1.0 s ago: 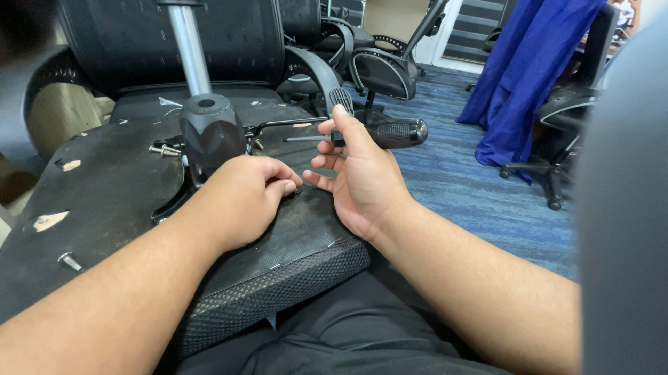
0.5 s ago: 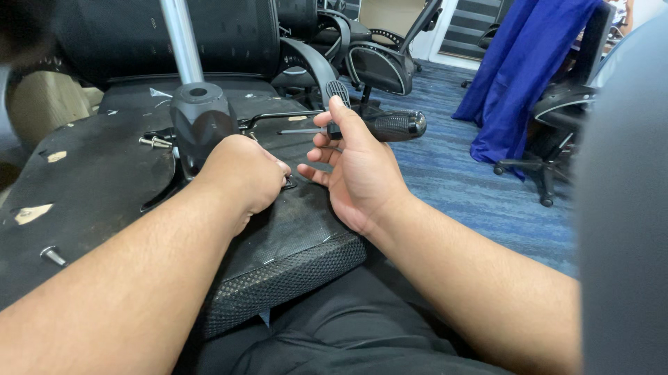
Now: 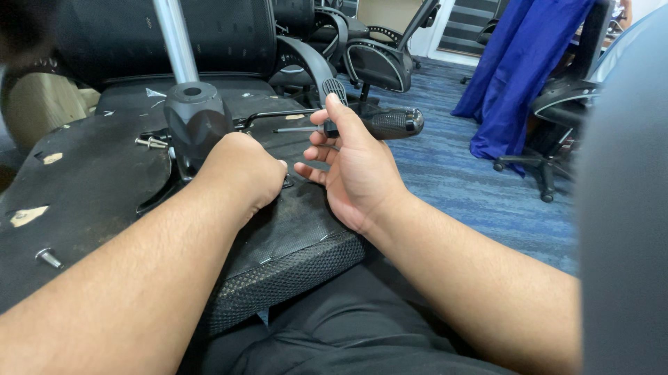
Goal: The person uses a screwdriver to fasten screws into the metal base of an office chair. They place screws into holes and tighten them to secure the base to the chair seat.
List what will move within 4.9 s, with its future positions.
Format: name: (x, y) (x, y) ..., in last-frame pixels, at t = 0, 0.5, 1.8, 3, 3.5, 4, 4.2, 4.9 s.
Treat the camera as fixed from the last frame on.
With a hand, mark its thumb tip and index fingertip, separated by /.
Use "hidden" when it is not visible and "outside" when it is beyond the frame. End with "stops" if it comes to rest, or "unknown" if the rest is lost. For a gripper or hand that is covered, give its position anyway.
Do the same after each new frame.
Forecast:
black-handled screwdriver: (350, 126) (348, 127) (361, 110) (349, 106) (346, 105) (337, 99) (321, 84) (297, 77)
left hand: (282, 166)/(270, 169) (284, 170)/(272, 178) (280, 180)/(268, 173) (271, 165)/(274, 168) (274, 168)/(279, 171) (275, 174)/(277, 170) (281, 173)/(280, 164) (284, 168)/(281, 167)
right hand: (334, 100)/(317, 121) (332, 100)/(317, 121) (358, 88)/(326, 114) (338, 95)/(312, 113) (334, 96)/(309, 119) (314, 88)/(307, 121) (294, 73)/(294, 109) (269, 61)/(280, 108)

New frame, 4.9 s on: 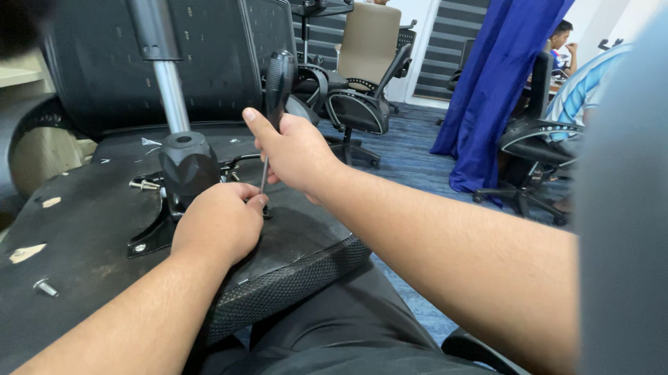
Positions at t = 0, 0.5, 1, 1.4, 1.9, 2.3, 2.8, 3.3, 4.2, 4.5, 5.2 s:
black-handled screwdriver: (271, 123) (269, 120) (272, 124) (255, 125) (265, 125) (270, 125) (272, 126) (268, 127) stops
left hand: (263, 200)/(262, 200) (263, 199)/(261, 201) (262, 201)/(261, 203) (262, 203)/(262, 207) (267, 210)/(257, 214) (267, 211)/(258, 209) (265, 211)/(259, 204) (267, 213)/(259, 206) (264, 215)/(258, 204) (270, 226)/(251, 190) (270, 227)/(252, 199)
right hand: (246, 112)/(258, 148) (243, 113)/(253, 148) (250, 88)/(263, 75) (243, 65)/(227, 47) (250, 65)/(243, 40) (267, 71)/(255, 36) (268, 63)/(259, 44) (268, 61)/(266, 54) (265, 75)/(264, 53) (258, 76)/(269, 53) (257, 67)/(261, 53)

